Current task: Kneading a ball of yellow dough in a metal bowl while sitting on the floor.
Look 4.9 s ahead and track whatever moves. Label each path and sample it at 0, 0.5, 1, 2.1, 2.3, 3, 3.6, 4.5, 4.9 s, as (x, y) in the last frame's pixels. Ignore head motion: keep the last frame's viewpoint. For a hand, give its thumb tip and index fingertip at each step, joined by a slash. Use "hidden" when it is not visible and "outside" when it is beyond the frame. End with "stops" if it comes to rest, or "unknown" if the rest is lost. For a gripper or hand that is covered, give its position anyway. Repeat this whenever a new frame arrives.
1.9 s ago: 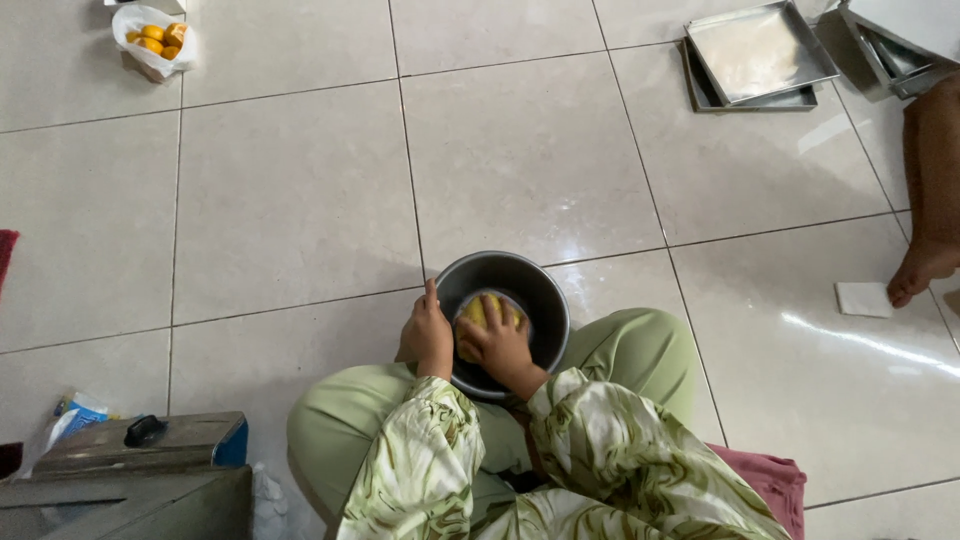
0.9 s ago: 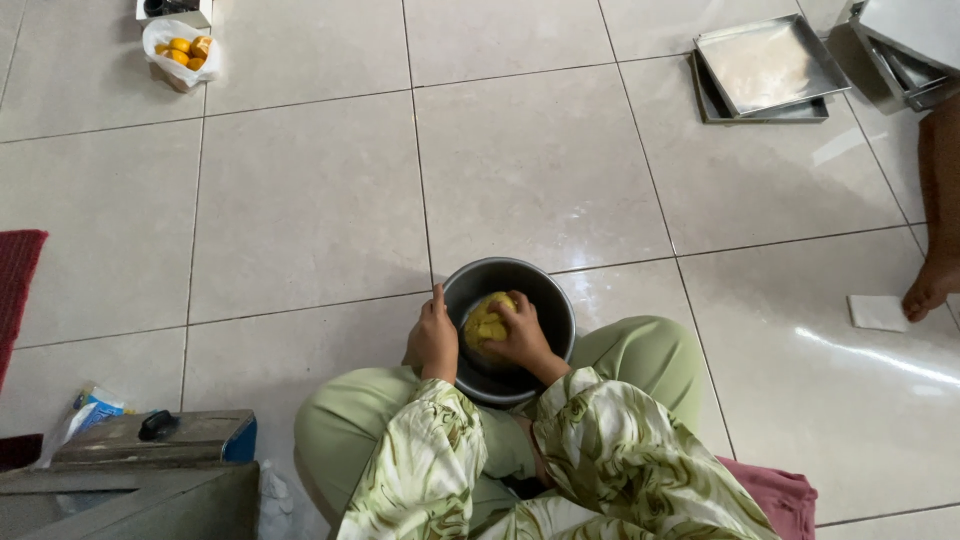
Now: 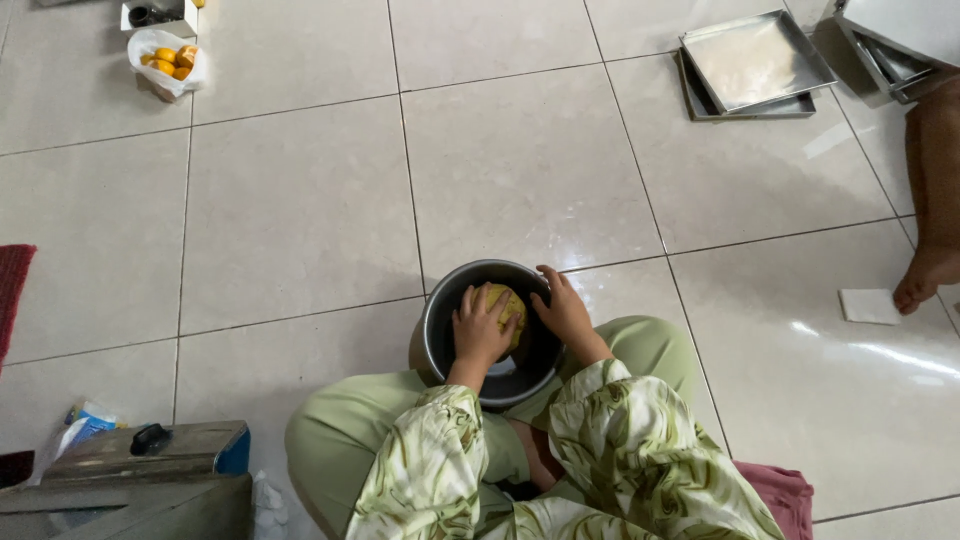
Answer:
yellow dough ball: (495, 318) (497, 335) (489, 323) (491, 327) (491, 321) (486, 330) (486, 332) (486, 342) (486, 332)
left hand: (519, 314)/(509, 294) (519, 347)/(511, 326) (527, 319)/(512, 297) (523, 344)/(509, 304) (520, 317)/(509, 290) (512, 340)/(489, 312) (516, 354)/(493, 323) (483, 335)/(482, 311) (507, 343)/(506, 315)

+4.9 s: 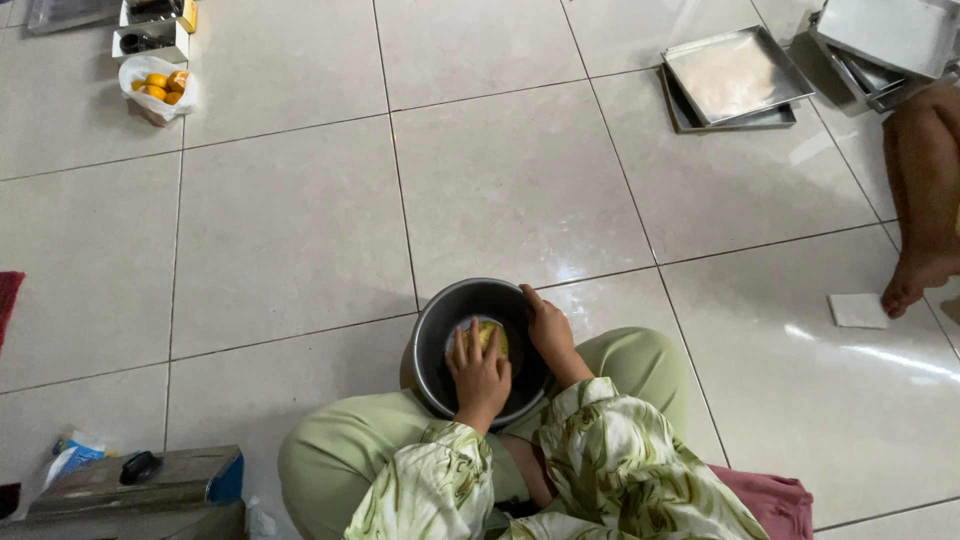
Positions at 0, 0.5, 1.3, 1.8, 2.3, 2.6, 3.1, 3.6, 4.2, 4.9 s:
left hand: (501, 358)/(498, 331) (494, 341)/(471, 321) (509, 377)/(496, 333) (495, 354)/(484, 321) (477, 353)/(472, 327) (511, 354)/(503, 324) (509, 365)/(499, 332) (513, 349)/(486, 309) (493, 358)/(475, 341) (517, 355)/(503, 328)

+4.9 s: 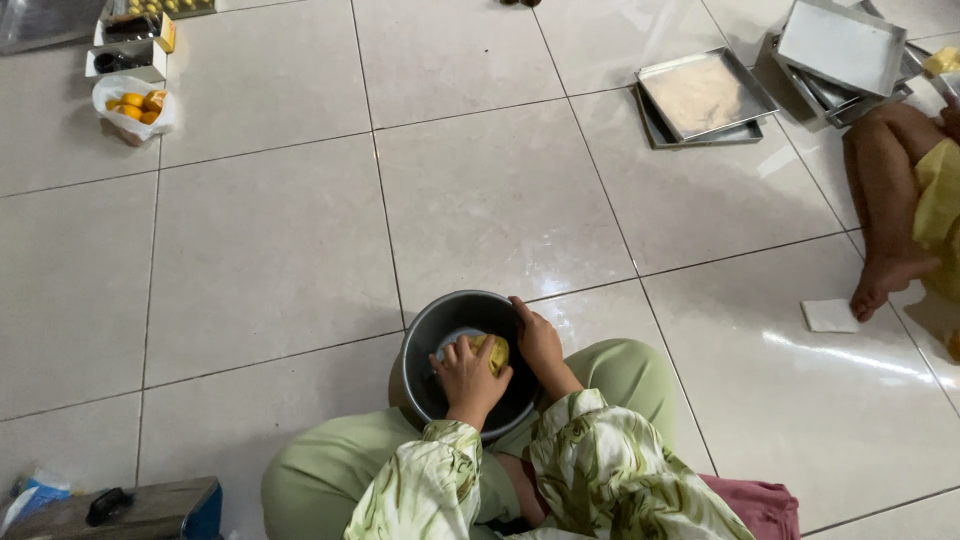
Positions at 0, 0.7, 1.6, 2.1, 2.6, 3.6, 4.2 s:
yellow dough ball: (478, 360) (468, 368) (461, 376) (464, 372) (472, 389) (471, 369) (462, 370)
left hand: (505, 369)/(491, 342) (476, 351)/(471, 335) (484, 368)/(482, 354) (494, 351)/(481, 337) (485, 389)/(468, 381) (486, 340)/(477, 332) (489, 364)/(484, 337)

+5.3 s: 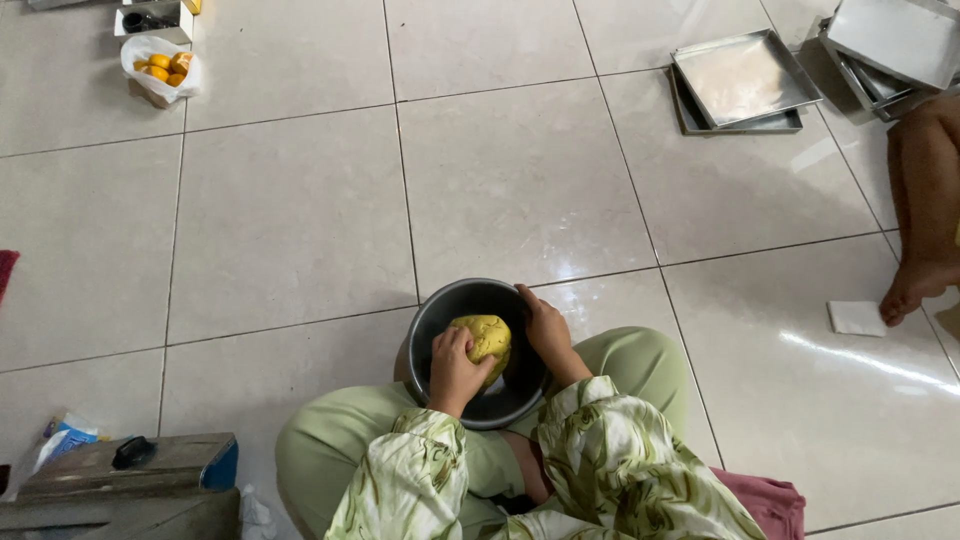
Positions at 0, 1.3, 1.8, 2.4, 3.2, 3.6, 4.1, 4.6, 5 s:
yellow dough ball: (478, 348) (475, 346) (478, 348) (480, 348) (478, 343) (479, 347) (482, 352) (487, 370) (480, 350)
left hand: (487, 363)/(467, 355) (515, 347)/(507, 329) (512, 363)/(506, 326) (494, 365)/(483, 351) (509, 328)/(493, 323) (514, 336)/(502, 321) (515, 348)/(489, 314) (512, 363)/(486, 349) (485, 356)/(467, 352)

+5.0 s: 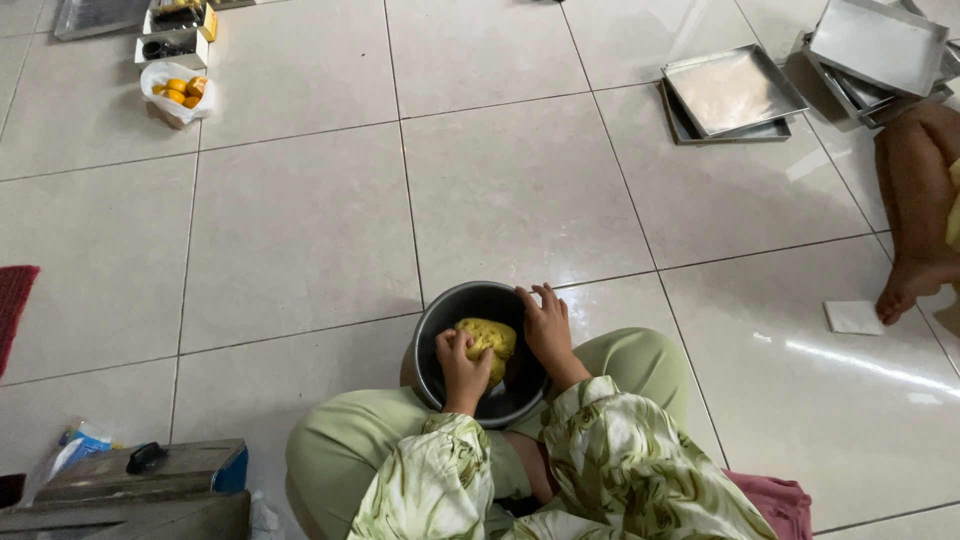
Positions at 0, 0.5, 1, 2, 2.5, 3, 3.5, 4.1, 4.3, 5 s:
yellow dough ball: (483, 348) (480, 356) (477, 359) (478, 367) (479, 361) (482, 360) (480, 338) (483, 349) (486, 346) (487, 356)
left hand: (488, 354)/(471, 350) (463, 316)/(465, 314) (474, 362)/(465, 338) (472, 356)/(469, 337) (462, 323)/(460, 325) (472, 325)/(470, 326) (465, 316)/(466, 318) (474, 316)/(473, 326) (453, 323)/(462, 324) (453, 330)/(473, 335)
right hand: (527, 312)/(516, 287) (474, 319)/(473, 310) (480, 357)/(478, 331) (481, 356)/(474, 341) (477, 333)/(487, 325) (486, 327)/(489, 323) (485, 316)/(486, 311) (482, 316)/(480, 312) (465, 341)/(471, 325) (487, 317)/(496, 331)

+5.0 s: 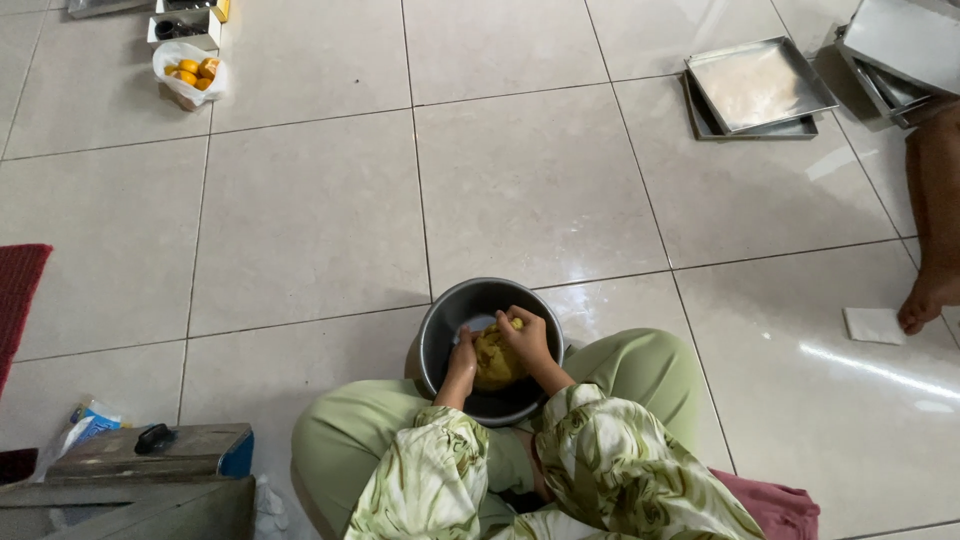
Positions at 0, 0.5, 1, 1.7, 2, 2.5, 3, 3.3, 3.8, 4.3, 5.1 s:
yellow dough ball: (497, 355) (495, 354) (485, 339) (493, 342) (488, 341) (486, 345) (486, 333) (490, 336) (489, 341) (483, 343) (498, 346)
left hand: (463, 327)/(483, 333) (473, 317)/(482, 333) (486, 321)/(478, 330) (460, 326)/(462, 329) (464, 317)/(469, 329) (475, 326)/(474, 332) (459, 316)/(474, 316) (467, 316)/(463, 322) (462, 316)/(465, 328) (466, 316)/(465, 328) (465, 326)/(466, 328)
right hand: (499, 317)/(507, 332) (499, 311)/(507, 327) (496, 321)/(505, 329) (479, 333)/(486, 335) (494, 319)/(498, 325) (499, 317)/(499, 330) (476, 334)/(477, 317) (480, 332)/(491, 327) (486, 325)/(496, 324) (499, 315)/(500, 323) (477, 335)/(486, 328)

